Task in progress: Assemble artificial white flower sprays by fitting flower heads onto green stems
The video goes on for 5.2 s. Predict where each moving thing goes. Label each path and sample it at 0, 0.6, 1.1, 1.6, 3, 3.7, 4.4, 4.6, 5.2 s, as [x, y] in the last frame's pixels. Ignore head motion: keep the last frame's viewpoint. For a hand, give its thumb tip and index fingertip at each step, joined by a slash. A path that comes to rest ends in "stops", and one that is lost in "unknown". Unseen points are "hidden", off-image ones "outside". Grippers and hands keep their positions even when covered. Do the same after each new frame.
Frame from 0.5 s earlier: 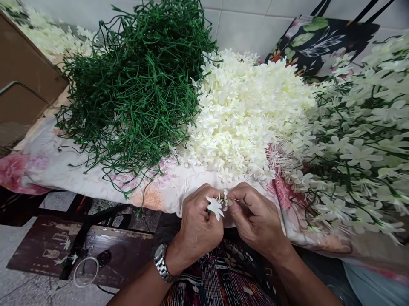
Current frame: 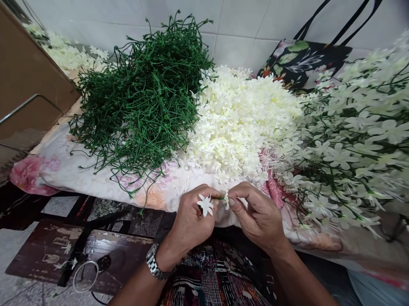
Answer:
white flower head: hidden hidden hidden hidden hidden [215, 186] [198, 187] [210, 195] [211, 201]
left hand: [215, 201]/[224, 206] [213, 201]/[221, 209] [215, 204]/[217, 212] [221, 199]/[216, 205] [213, 181]/[222, 185] [209, 185]/[215, 189] [203, 186]/[196, 182] [211, 192]/[205, 187] [208, 200]/[209, 194]
right hand: [232, 198]/[230, 204] [232, 199]/[227, 203] [232, 198]/[225, 203] [235, 203]/[232, 195] [292, 224]/[292, 212] [250, 191]/[239, 197] [239, 195]/[237, 200] [226, 199]/[218, 204] [225, 204]/[218, 217]

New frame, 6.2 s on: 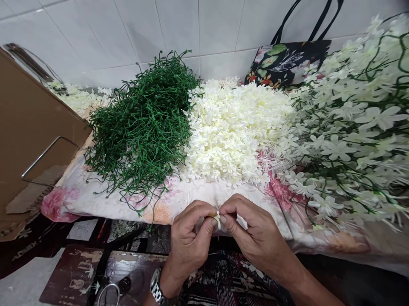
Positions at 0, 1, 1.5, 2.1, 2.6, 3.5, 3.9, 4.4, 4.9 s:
white flower head: [217, 219] [232, 202] [231, 201] [234, 204] [236, 203] [236, 205] [233, 221] [223, 221] [222, 214]
green plastic stem: hidden hidden [144, 191] [195, 202] [196, 192] [186, 203] [207, 222] [215, 221] [216, 214]
left hand: [210, 217]/[221, 221] [132, 211]/[141, 204] [145, 196]/[154, 198] [179, 212]/[195, 210] [201, 196]/[199, 202] [179, 210]/[185, 220] [208, 219]/[204, 223] [214, 217]/[211, 222] [214, 211]/[217, 223]
right hand: [224, 212]/[221, 222] [233, 206]/[229, 201] [234, 204]/[230, 201] [236, 204]/[230, 202] [238, 202]/[236, 204] [240, 205]/[237, 207] [236, 217]/[233, 222] [229, 219]/[224, 225] [228, 212]/[224, 220]

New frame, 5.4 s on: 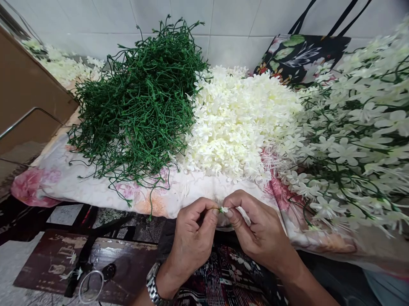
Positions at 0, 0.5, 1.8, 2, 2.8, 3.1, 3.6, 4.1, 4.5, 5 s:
white flower head: [224, 210] [224, 216] [221, 212] [221, 212] [223, 213] [222, 216] [220, 213] [213, 209] [220, 209] [216, 209]
green plastic stem: [219, 210] [219, 215] [216, 211] [216, 211] [215, 213] [218, 215] [216, 212] [210, 208] [215, 209] [213, 208]
right hand: [230, 209]/[228, 216] [231, 214]/[227, 221] [226, 210]/[224, 218] [226, 209]/[222, 217] [232, 217]/[224, 209] [231, 218]/[226, 222] [226, 209]/[224, 215] [221, 206]/[218, 212] stops

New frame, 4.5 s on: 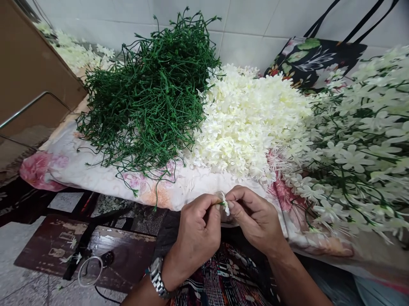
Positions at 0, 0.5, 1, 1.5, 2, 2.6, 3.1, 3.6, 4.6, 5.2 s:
white flower head: [225, 204] [222, 204] [220, 206] [222, 214] [223, 210] [224, 217] [192, 199] [200, 196] [220, 204] [225, 217]
green plastic stem: [220, 203] [219, 202] [215, 204] [213, 235] [215, 230] [217, 218] [210, 193] [213, 187] [232, 200] [229, 207]
white flower head: hidden hidden hidden hidden hidden hidden hidden [239, 185] [242, 201] [241, 203]
left hand: [215, 204]/[224, 210] [213, 204]/[223, 214] [216, 205]/[219, 215] [232, 212]/[219, 223] [229, 209]/[219, 219] [229, 222]/[220, 209] [218, 192]/[209, 199] [219, 188]/[214, 195] [239, 200]/[233, 205] [242, 210]/[234, 216]
right hand: [228, 200]/[227, 207] [227, 201]/[225, 207] [225, 205]/[222, 209] [233, 215]/[224, 219] [233, 209]/[225, 215] [245, 219]/[230, 222] [253, 175]/[246, 181] [248, 185]/[242, 193] [251, 206]/[251, 213] [245, 204]/[244, 210]

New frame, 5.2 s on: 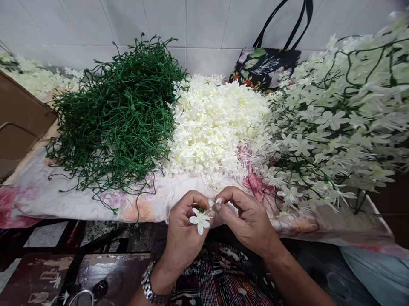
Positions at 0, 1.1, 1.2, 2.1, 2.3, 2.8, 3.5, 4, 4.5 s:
white flower head: [200, 220] [188, 206] [189, 206] [189, 206] [188, 206] [186, 205] [209, 205] [199, 195] [198, 198]
green plastic stem: [203, 210] [201, 200] [201, 199] [201, 198] [202, 199] [199, 198] [206, 194] stops
white flower head: [213, 203] [211, 203] [212, 202] [209, 201] [211, 202] [205, 200] [223, 210] [220, 197] [217, 193]
white plastic stamen: hidden hidden hidden hidden [237, 177] [240, 184] [238, 188] [237, 192] [226, 192]
left hand: [214, 210]/[208, 217] [210, 200]/[202, 204] [209, 199]/[202, 204] [212, 195]/[203, 203] [210, 197]/[202, 203] [204, 199]/[200, 203] [224, 201]/[220, 205] [222, 191]/[212, 196] [221, 191]/[211, 198]
right hand: [218, 203]/[218, 209] [231, 187]/[221, 181] [243, 183]/[233, 175] [243, 179]/[235, 186] [242, 183]/[232, 185] [246, 189]/[236, 184] [243, 198]/[228, 190] [241, 191]/[236, 185] [230, 192]/[225, 192]

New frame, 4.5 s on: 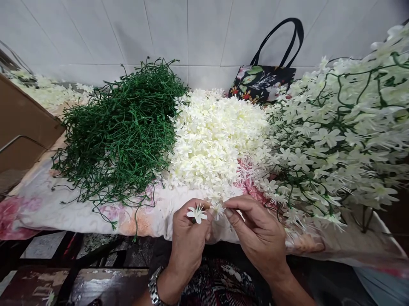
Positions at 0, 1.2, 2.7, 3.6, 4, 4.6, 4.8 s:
white flower head: [197, 213] [197, 229] [193, 223] [206, 249] [210, 245] [214, 239] [214, 239]
green plastic stem: [208, 209] [208, 217] [209, 220] [215, 232] [214, 229] [208, 237] [209, 238]
white flower head: [217, 209] [215, 218] [223, 221] [222, 233] [220, 227] [217, 222] [216, 223]
white plastic stamen: [225, 208] [220, 220] [230, 223] [227, 231] [224, 227] [221, 221] [219, 222]
left hand: [220, 207]/[211, 213] [210, 218]/[211, 225] [213, 217]/[215, 223] [210, 235]/[223, 251] [207, 235]/[218, 248] [202, 240]/[212, 244] [202, 242]/[209, 243]
right hand: [229, 208]/[224, 209] [225, 219]/[217, 223] [229, 221]/[228, 230] [227, 229]/[225, 239] [227, 226]/[223, 235] [222, 222]/[219, 229] [222, 223]/[218, 229]

